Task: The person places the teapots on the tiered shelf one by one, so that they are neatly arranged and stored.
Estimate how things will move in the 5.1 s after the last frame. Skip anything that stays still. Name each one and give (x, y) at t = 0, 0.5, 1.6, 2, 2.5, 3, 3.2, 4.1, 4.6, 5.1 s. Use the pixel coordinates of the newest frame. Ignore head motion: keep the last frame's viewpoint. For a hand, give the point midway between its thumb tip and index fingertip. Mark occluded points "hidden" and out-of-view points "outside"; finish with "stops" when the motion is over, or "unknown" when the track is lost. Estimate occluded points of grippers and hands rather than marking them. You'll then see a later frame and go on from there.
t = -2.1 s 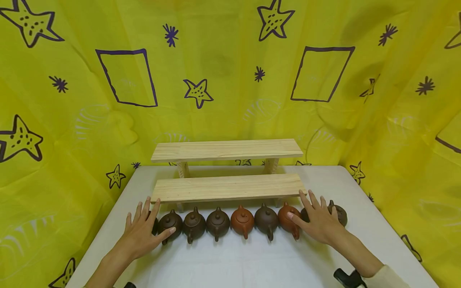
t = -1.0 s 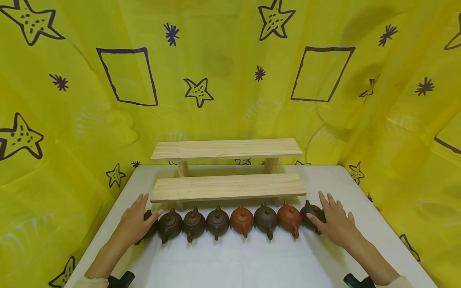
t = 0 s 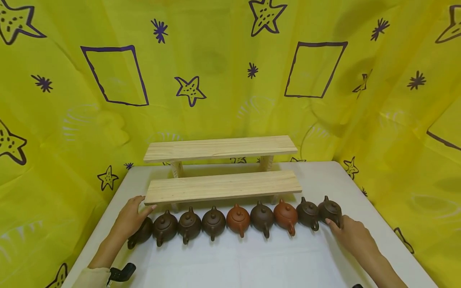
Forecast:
dark brown clay teapot: (329, 211) (329, 211) (328, 203) (324, 186) (316, 161) (303, 144) (298, 139) (283, 139) stops
right hand: (338, 226) (338, 226) (339, 217) (334, 200) (326, 175) (313, 156) (308, 152) (292, 148) stops

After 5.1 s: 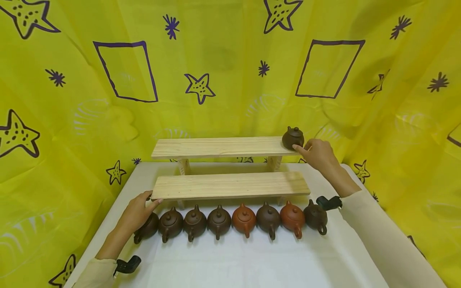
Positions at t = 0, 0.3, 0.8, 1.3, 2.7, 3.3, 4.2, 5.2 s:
dark brown clay teapot: (315, 216) (315, 216) (315, 216) (315, 216) (315, 215) (316, 214) (323, 192) (291, 164)
right hand: (303, 151) (311, 170) (325, 214) (322, 233) (324, 233) (325, 231) (333, 210) (301, 180)

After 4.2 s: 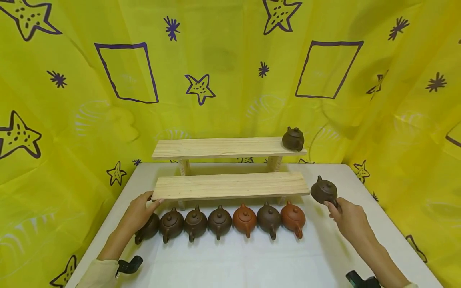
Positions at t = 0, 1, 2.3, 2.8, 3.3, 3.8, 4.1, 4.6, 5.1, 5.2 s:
dark brown clay teapot: (323, 191) (291, 164) (271, 141) stops
right hand: (334, 210) (301, 180) (279, 151) (278, 150) (280, 153) (290, 169) (298, 189) (301, 224) (302, 236) (302, 236)

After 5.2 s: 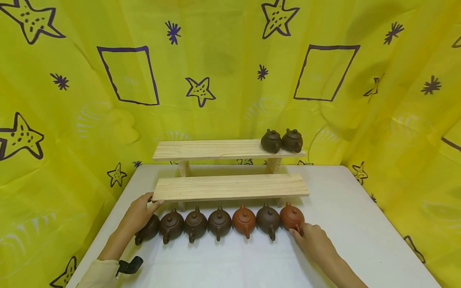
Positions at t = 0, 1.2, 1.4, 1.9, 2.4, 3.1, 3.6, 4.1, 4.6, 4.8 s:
red clay teapot: (292, 218) (295, 215) (295, 213) (291, 200) (276, 171) (251, 148) (249, 143) stops
right hand: (301, 237) (306, 234) (305, 232) (300, 219) (288, 188) (261, 161) (256, 154) (255, 152) (256, 152) (259, 157)

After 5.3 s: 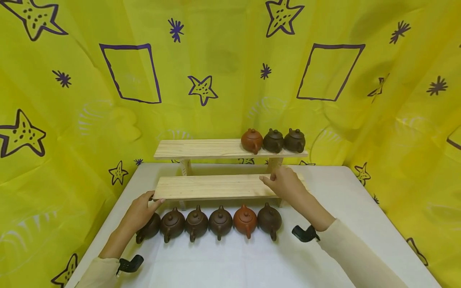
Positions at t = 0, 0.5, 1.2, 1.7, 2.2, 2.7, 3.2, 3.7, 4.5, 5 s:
round brown clay teapot: (269, 219) (269, 219) (269, 219) (270, 220) (270, 219) (271, 220) (271, 213) (257, 192) (236, 149) (231, 145)
right hand: (272, 183) (277, 214) (278, 240) (279, 239) (281, 239) (283, 240) (282, 233) (269, 211) (245, 164) (237, 156)

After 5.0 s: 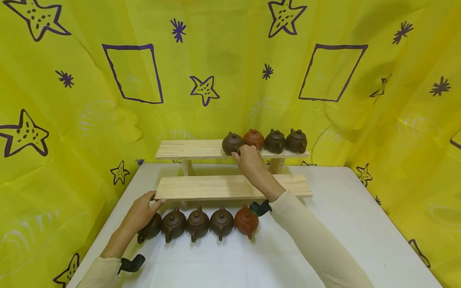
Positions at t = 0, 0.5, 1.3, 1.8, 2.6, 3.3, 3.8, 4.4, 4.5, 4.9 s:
red clay teapot: (246, 221) (246, 221) (246, 221) (246, 221) (246, 221) (246, 221) (247, 220) (231, 183) (227, 176) (213, 154)
right hand: (238, 156) (234, 153) (245, 177) (252, 226) (256, 239) (256, 238) (257, 237) (240, 201) (235, 194) (219, 169)

